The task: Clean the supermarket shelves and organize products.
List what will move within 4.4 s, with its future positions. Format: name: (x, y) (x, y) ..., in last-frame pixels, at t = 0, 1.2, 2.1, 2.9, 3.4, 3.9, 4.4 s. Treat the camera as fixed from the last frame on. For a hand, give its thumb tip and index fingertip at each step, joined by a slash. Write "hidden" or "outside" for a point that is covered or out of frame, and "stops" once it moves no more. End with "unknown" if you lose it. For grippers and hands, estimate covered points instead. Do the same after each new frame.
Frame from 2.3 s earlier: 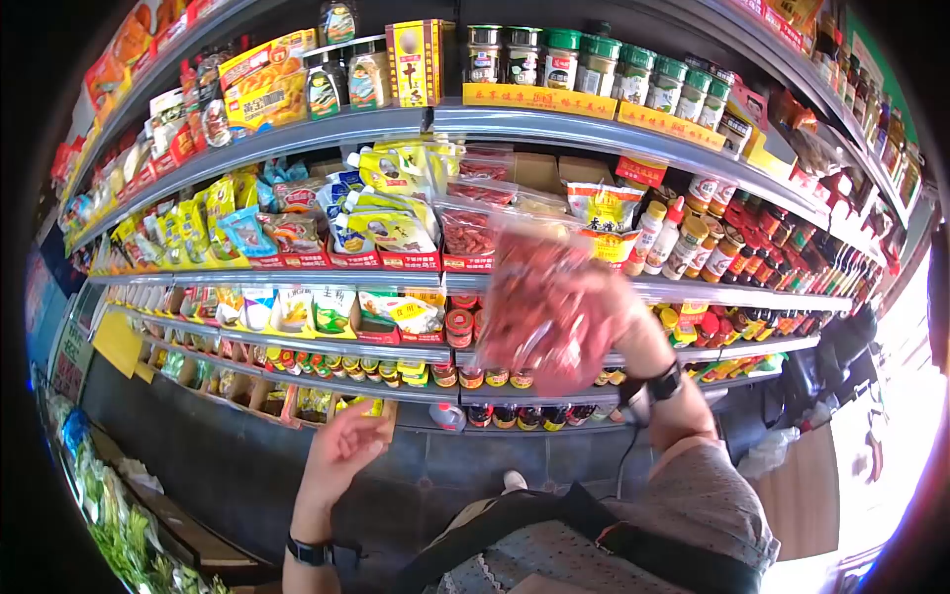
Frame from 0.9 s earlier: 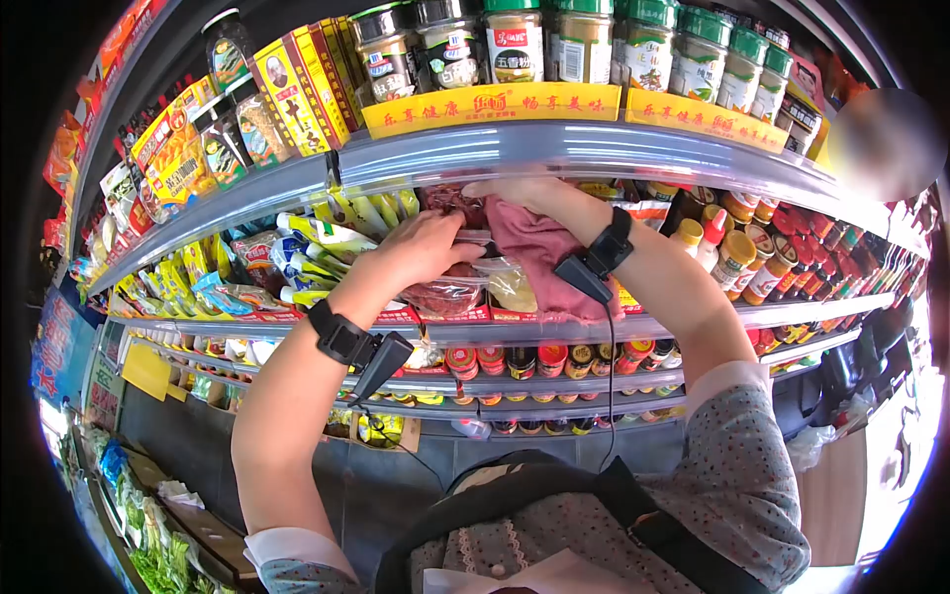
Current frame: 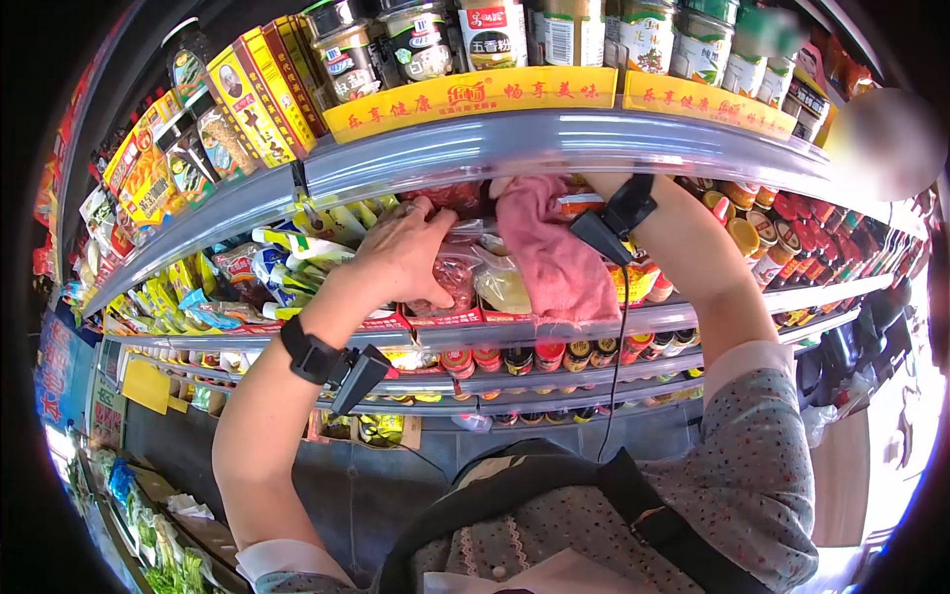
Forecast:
pink cleaning cloth: (549, 252) (529, 234) (527, 231) (562, 278) (594, 343) (579, 423) (486, 511)
left hand: (442, 300)/(445, 213) (445, 302)/(448, 224) (448, 308)/(454, 223) (452, 303)/(455, 213) (450, 304)/(471, 213) (462, 332)/(481, 240) (475, 500)/(461, 436)
right hand: (514, 210)/(490, 184) (466, 204)/(453, 186) (480, 191)/(468, 178) (501, 238)/(483, 213) (570, 437)/(563, 422) (591, 390)/(587, 378) (440, 468)/(430, 456)

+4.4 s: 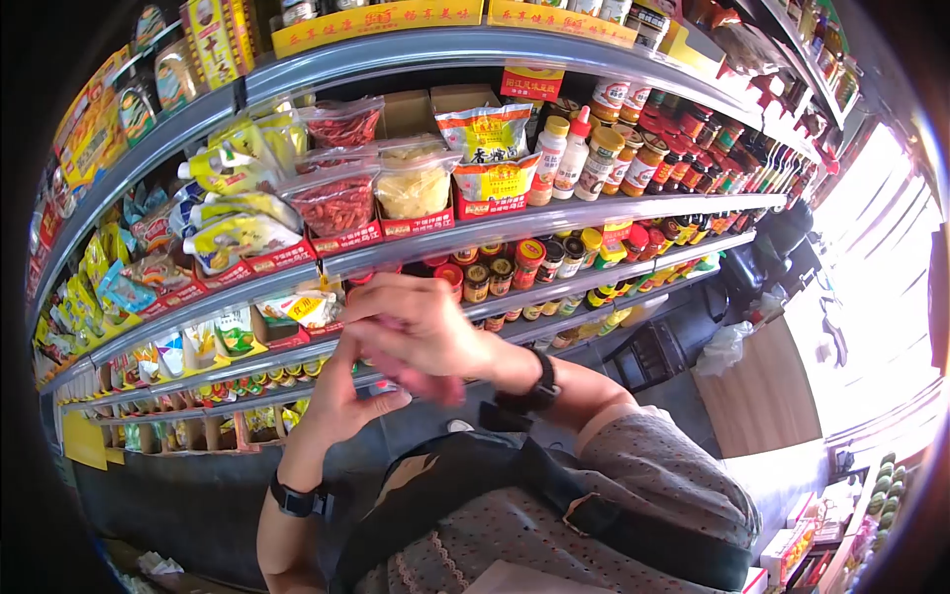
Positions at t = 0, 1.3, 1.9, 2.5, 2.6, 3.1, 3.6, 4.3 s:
pink cleaning cloth: (416, 371) (433, 435) (467, 437) (471, 428) (473, 434) (495, 404) (587, 320) (601, 324)
red and yellow box of fermented black beans: (531, 82) (531, 82) (530, 92) (524, 93) (540, 105) (715, 203) (744, 168) (668, 118)
left hand: (404, 386)/(377, 318) (442, 443)/(419, 414) (479, 438)/(450, 421) (484, 433)/(460, 408) (487, 435)/(461, 409) (505, 416)/(488, 384) (601, 331)/(577, 304) (615, 334)/(588, 309)
right hand: (361, 329)/(350, 314) (574, 81)/(575, 68) (559, 65)/(552, 62) (567, 54)/(558, 57) (579, 71)/(567, 74) (736, 182)/(725, 176) (757, 148)/(746, 147) (684, 101)/(683, 94)

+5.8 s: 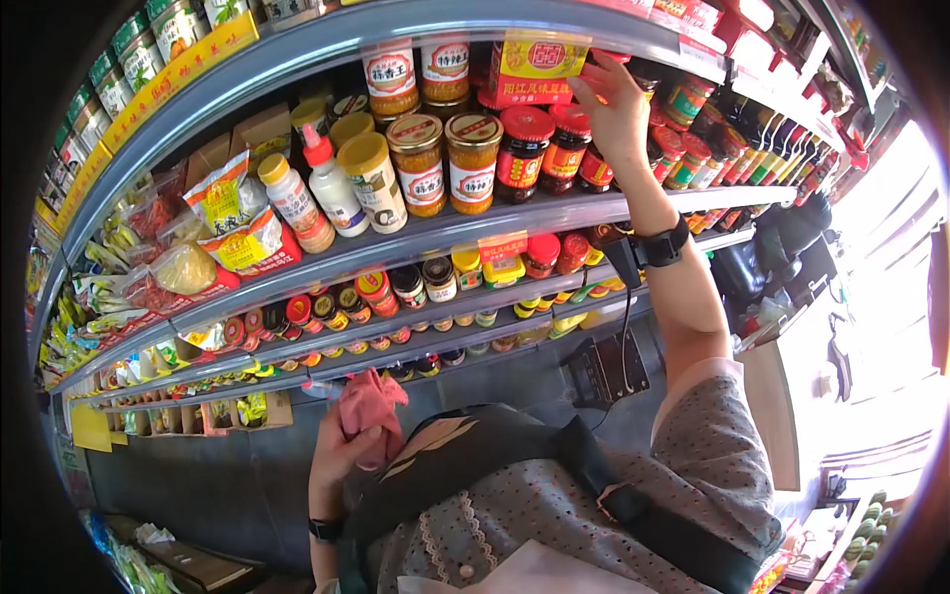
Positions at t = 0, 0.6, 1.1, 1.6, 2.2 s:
pink cleaning cloth: (373, 413) (433, 393) (605, 426) (791, 474) (824, 477)
left hand: (378, 426)/(367, 390) (428, 381)/(431, 358) (618, 418)/(627, 407) (799, 469)/(798, 462) (816, 466)/(814, 465)
right hand: (569, 78)/(594, 51) (661, 273)/(659, 258) (722, 443)/(717, 435) (784, 487)/(800, 459) (830, 483)/(829, 481)

